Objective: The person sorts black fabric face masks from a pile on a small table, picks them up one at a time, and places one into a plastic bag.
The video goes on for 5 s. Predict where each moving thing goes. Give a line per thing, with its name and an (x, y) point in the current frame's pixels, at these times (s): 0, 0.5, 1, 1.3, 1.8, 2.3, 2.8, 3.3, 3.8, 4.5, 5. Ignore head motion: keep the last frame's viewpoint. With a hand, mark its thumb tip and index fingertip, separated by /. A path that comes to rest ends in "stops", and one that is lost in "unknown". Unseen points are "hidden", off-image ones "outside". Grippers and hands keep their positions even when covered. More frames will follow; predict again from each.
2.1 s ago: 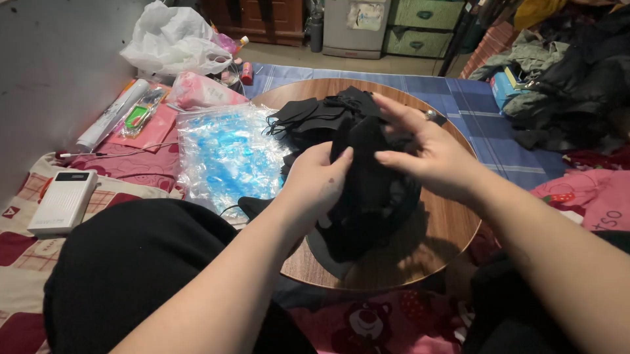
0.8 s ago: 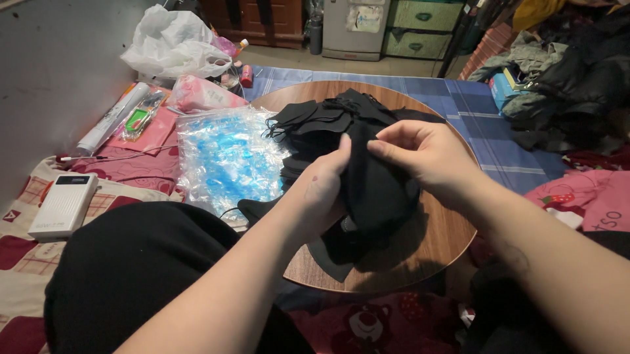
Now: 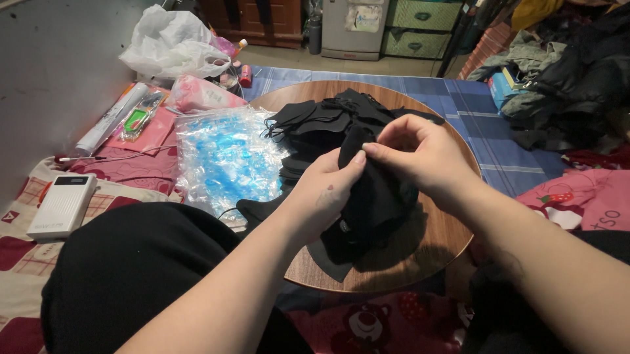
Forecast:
stack of black face masks: (368, 182) (353, 179) (328, 177) (322, 177) (321, 176) (320, 173) (295, 144) (346, 169) (340, 175) (356, 184) (358, 184)
black fabric face mask: hidden hidden hidden (370, 204) (370, 204) (371, 207) (402, 123) (376, 171) (376, 165) (377, 186) (376, 186)
left hand: (364, 148)/(376, 164) (319, 141)/(327, 147) (300, 151)/(304, 157) (295, 143)/(299, 151) (290, 143)/(296, 151) (293, 142)/(299, 149) (268, 123)/(279, 130) (338, 140)/(352, 152) (330, 152)/(335, 163) (341, 136)/(347, 153) (331, 134)/(357, 151)
right hand: (368, 149)/(376, 142) (382, 150)/(390, 157) (384, 190)/(405, 169) (381, 210)/(387, 168) (369, 235)/(365, 200) (368, 220)/(364, 200) (436, 93)/(434, 111) (361, 162)/(360, 150) (390, 139)/(389, 134) (371, 158)/(373, 155) (372, 152)/(378, 152)

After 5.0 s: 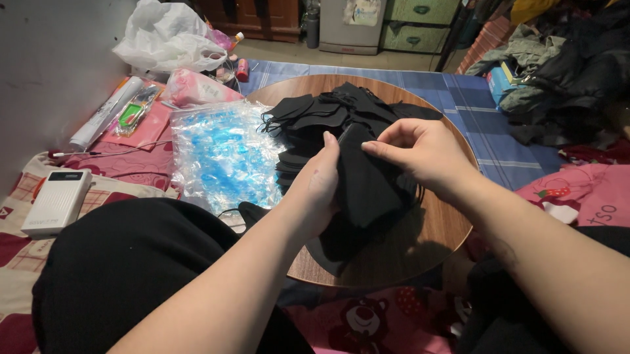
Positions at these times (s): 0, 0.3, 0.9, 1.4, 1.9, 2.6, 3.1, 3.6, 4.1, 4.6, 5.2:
stack of black face masks: (356, 179) (359, 177) (366, 179) (344, 153) (314, 137) (312, 140) (334, 147) (344, 150) (342, 151) (297, 133) (353, 163)
black fabric face mask: hidden hidden hidden hidden (369, 205) (381, 189) (396, 122) (391, 145) (384, 148) (378, 147) (372, 158)
left hand: (329, 129)/(355, 146) (338, 126)/(359, 145) (372, 150)/(354, 141) (322, 133)/(312, 137) (294, 120)/(292, 126) (292, 121)/(292, 127) (324, 128)/(322, 132) (330, 127)/(329, 133) (332, 128)/(329, 133) (284, 124)/(273, 114) (349, 142)/(339, 124)
right hand: (371, 147)/(376, 146) (369, 148)/(375, 149) (364, 147)/(362, 142) (385, 131)/(374, 139) (383, 230)/(363, 189) (381, 168)/(376, 171) (402, 106)/(407, 122) (398, 127)/(386, 122) (372, 149)/(372, 149) (385, 138)/(388, 138) (366, 145)/(368, 144)

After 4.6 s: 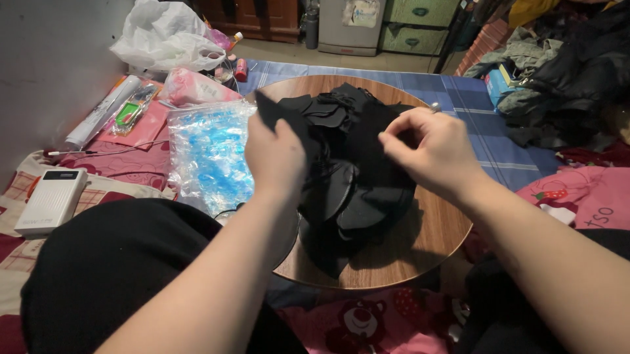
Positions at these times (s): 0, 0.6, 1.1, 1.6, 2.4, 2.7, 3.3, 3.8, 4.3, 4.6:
stack of black face masks: (295, 133) (351, 163) (357, 182) (368, 177) (359, 167) (365, 169) (370, 172) (370, 159) (364, 163) (331, 151)
black fabric face mask: (376, 148) (370, 159) (369, 187) hidden hidden hidden hidden hidden hidden hidden
left hand: (282, 124)/(271, 113) (348, 142)/(337, 124) (350, 145)/(360, 154) (396, 147)/(376, 149) (336, 151)/(341, 156) (358, 135)/(351, 140) (352, 135)/(350, 139) (370, 134)/(380, 148) (368, 141)/(377, 158) (305, 137)/(306, 147)
right hand: (384, 139)/(387, 139) (364, 146)/(367, 144) (357, 154)/(362, 155) (384, 125)/(383, 131) (459, 112)/(468, 108) (369, 156)/(365, 133) (372, 145)/(363, 128) (378, 140)/(377, 114) (369, 158)/(364, 125) (381, 169)/(377, 152)

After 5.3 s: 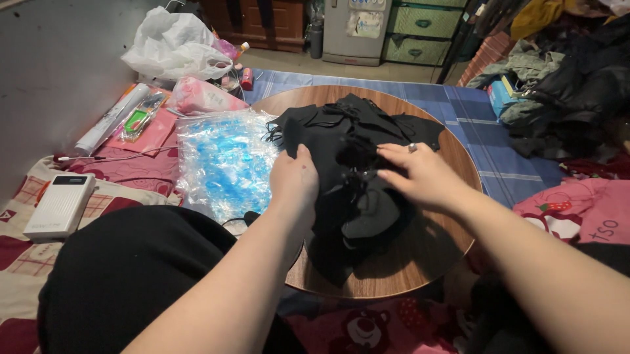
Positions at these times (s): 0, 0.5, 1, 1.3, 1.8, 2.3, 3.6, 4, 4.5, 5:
stack of black face masks: (320, 159) (308, 143) (310, 144) (318, 153) (356, 181) (361, 186) (377, 184) (381, 175) (317, 146) (316, 148)
black fabric face mask: (376, 202) (397, 181) (397, 182) (405, 149) (388, 187) (386, 188) hidden hidden hidden hidden
left hand: (298, 145)/(297, 156) (281, 130)/(285, 141) (285, 132)/(288, 142) (293, 146)/(297, 151) (382, 141)/(387, 165) (365, 141)/(376, 165) (399, 140)/(387, 171) (375, 141)/(382, 161) (285, 123)/(289, 131) (287, 127)/(294, 135)
right hand: (382, 174)/(379, 152) (397, 164)/(408, 160) (415, 190)/(431, 158) (431, 142)/(437, 124) (384, 168)/(383, 143) (375, 166)/(382, 140) (387, 157)/(376, 138) (387, 152)/(382, 130) (400, 168)/(404, 156) (391, 227)/(377, 188)

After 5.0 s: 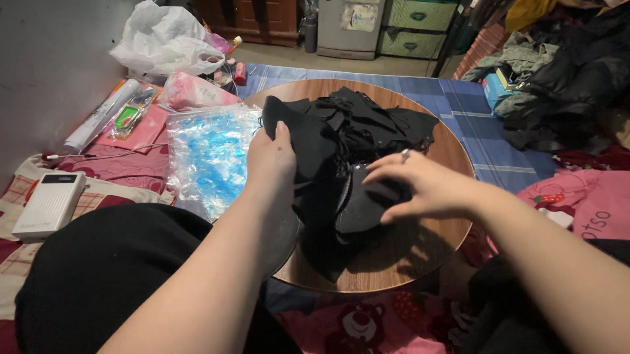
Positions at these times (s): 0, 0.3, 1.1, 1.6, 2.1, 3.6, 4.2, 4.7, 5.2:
stack of black face masks: (307, 143) (308, 144) (295, 132) (339, 156) (353, 181) (359, 177) (365, 177) (344, 150) (321, 148)
black fabric face mask: (368, 202) (364, 198) (383, 138) (376, 153) (380, 159) (376, 175) hidden hidden hidden
left hand: (276, 121)/(285, 130) (279, 118)/(293, 128) (265, 110)/(278, 119) (323, 129)/(335, 141) (355, 146)/(364, 157) (329, 130)/(370, 146) (356, 138)/(360, 148) (319, 122)/(321, 130) (294, 120)/(302, 128)
right hand: (383, 221)/(369, 182) (380, 215)/(370, 189) (413, 125)/(409, 130) (385, 135)/(389, 146) (371, 179)/(380, 111) (366, 153)/(374, 141) (367, 147)/(373, 128) (395, 124)/(391, 133) (381, 210)/(386, 169)

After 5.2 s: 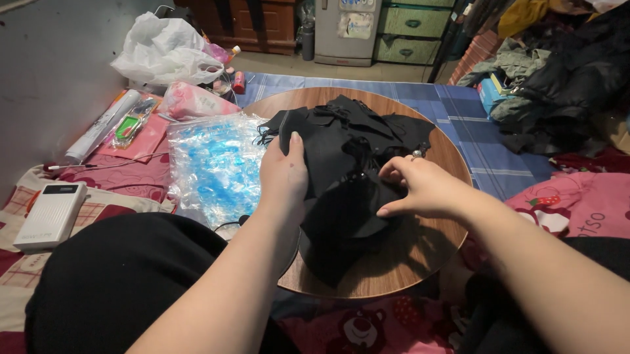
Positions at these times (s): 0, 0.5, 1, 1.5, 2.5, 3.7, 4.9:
stack of black face masks: (320, 155) (318, 155) (318, 155) (315, 152) (343, 181) (360, 191) (315, 152)
black fabric face mask: (369, 208) (376, 203) (383, 187) (402, 156) (377, 186) (378, 191) hidden
left hand: (293, 129)/(301, 136) (292, 128)/(297, 135) (290, 127)/(297, 135) (286, 127)/(292, 135) (341, 161)/(340, 160) (348, 144)/(359, 160) (288, 130)/(293, 134)
right hand: (379, 215)/(384, 175) (385, 203)/(395, 196) (381, 185)/(395, 160) (405, 145)/(418, 135) (378, 173)/(394, 157) (371, 165)/(374, 161) (371, 202)/(396, 187)

